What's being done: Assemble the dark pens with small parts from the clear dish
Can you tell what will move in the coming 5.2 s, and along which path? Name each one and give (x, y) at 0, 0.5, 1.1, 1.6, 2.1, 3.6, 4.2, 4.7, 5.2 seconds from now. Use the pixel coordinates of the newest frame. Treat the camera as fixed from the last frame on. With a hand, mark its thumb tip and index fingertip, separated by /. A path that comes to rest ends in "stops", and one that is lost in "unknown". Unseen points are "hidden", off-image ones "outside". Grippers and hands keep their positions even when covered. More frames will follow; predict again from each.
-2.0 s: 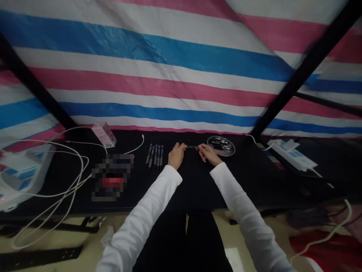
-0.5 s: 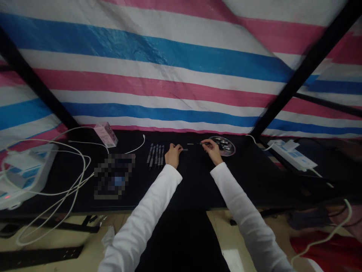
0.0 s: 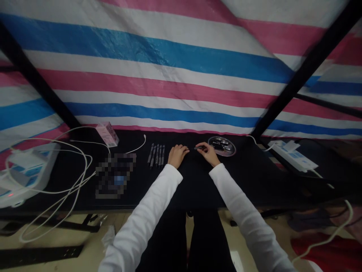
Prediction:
dark pen: (163, 155) (163, 155) (163, 155) (163, 155) (163, 155) (163, 155) (170, 147) (189, 146) (192, 151)
left hand: (190, 151)/(188, 151) (180, 147)/(179, 148) (182, 149)/(182, 149) (181, 150)/(183, 146) (181, 150)/(186, 146) (179, 148)/(182, 145) (172, 145)/(171, 140) (182, 142)/(185, 141) (188, 149)/(188, 153)
right hand: (198, 149)/(196, 147) (200, 149)/(197, 147) (199, 151)/(195, 149) (224, 143)/(221, 142) (215, 141)/(211, 139) (205, 146)/(202, 141) (199, 148)/(195, 147) (196, 147)/(194, 147) unknown

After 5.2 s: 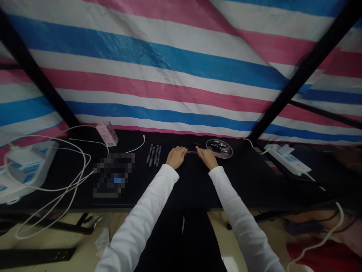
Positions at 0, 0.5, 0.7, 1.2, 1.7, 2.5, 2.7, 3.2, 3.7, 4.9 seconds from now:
dark pen: (191, 152) (189, 152) (189, 153) (188, 152) (187, 152) (181, 150) (182, 150) (184, 153) stops
left hand: (187, 150)/(186, 154) (182, 149)/(182, 153) (181, 148)/(181, 153) (181, 148)/(181, 152) (181, 149)/(181, 154) (178, 147)/(178, 152) (179, 148)/(178, 150) (184, 154)/(183, 149) (185, 153)/(185, 153) (183, 151)/(183, 151)

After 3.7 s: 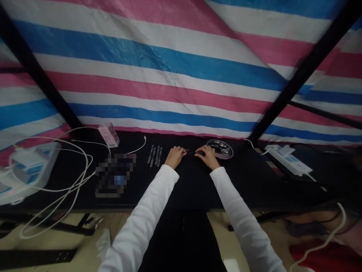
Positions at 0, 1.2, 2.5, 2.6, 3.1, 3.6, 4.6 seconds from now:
dark pen: (159, 156) (159, 156) (173, 147) (183, 155) (190, 149) (191, 152) (191, 152)
left hand: (186, 153)/(185, 154) (184, 151)/(184, 152) (176, 145)/(174, 139) (179, 143)/(177, 138) (185, 147)/(186, 146) (185, 150)/(186, 152) (183, 150)/(184, 156)
right hand: (196, 154)/(196, 152) (202, 149)/(201, 151) stops

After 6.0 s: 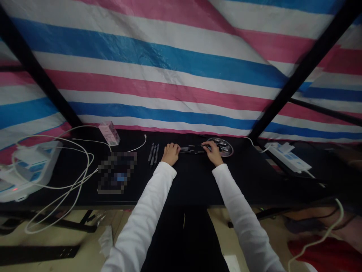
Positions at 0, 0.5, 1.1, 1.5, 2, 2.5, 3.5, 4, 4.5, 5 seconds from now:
dark pen: (157, 153) (157, 153) (157, 153) (157, 153) (157, 153) (157, 153) (157, 153) (157, 153) (173, 149) (188, 148)
left hand: (179, 149)/(179, 150) (180, 150)/(180, 146) (139, 157)/(133, 153) (186, 154)/(183, 148) (186, 157)/(188, 156) (179, 153)/(180, 155) (187, 156)/(187, 155) (166, 150)/(162, 143) (172, 145)/(169, 139) (183, 146)/(176, 144)
right hand: (204, 147)/(202, 145) (201, 148)/(199, 147) (199, 148)/(197, 148) (193, 151)/(191, 151) (197, 151)/(194, 147) (200, 151)/(198, 146) (210, 145)/(210, 147) (215, 146)/(215, 146) (209, 145)/(207, 146) (199, 149)/(197, 150)

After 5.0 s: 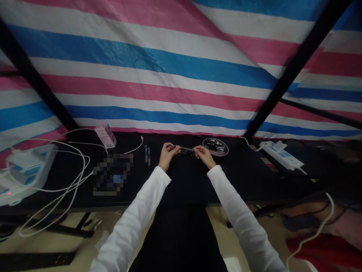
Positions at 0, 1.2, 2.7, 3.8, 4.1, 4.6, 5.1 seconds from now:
dark pen: (184, 148) (186, 153) (181, 154) (178, 155) (182, 156) stops
left hand: (179, 147)/(172, 145) (178, 151)/(179, 155) (178, 155)/(178, 154) (175, 151)/(175, 152) (179, 153)/(178, 153) (180, 154)/(180, 154) (183, 156)/(183, 155)
right hand: (194, 149)/(193, 150) (193, 155)/(191, 147) (199, 147)/(198, 146) (197, 150)/(196, 149) (193, 155)/(193, 153) (198, 149)/(199, 149) (210, 148)/(211, 148)

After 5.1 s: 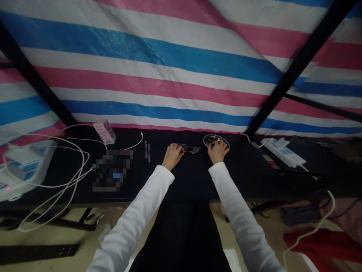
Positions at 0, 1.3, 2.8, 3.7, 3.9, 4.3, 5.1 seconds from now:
dark pen: (149, 153) (183, 147) (186, 150) (185, 152) (185, 152) (182, 150) (184, 153)
left hand: (184, 153)/(184, 152) (180, 144)/(177, 142) (179, 147)/(179, 155) (180, 149)/(180, 155) (180, 149)/(180, 155) (177, 148)/(178, 152) (181, 155)/(180, 151)
right hand: (211, 145)/(212, 145) (193, 148)/(191, 153) (193, 150)/(194, 149) (191, 153)/(190, 152) (191, 153)/(191, 152) (196, 150)/(193, 147) (194, 152)/(191, 150)

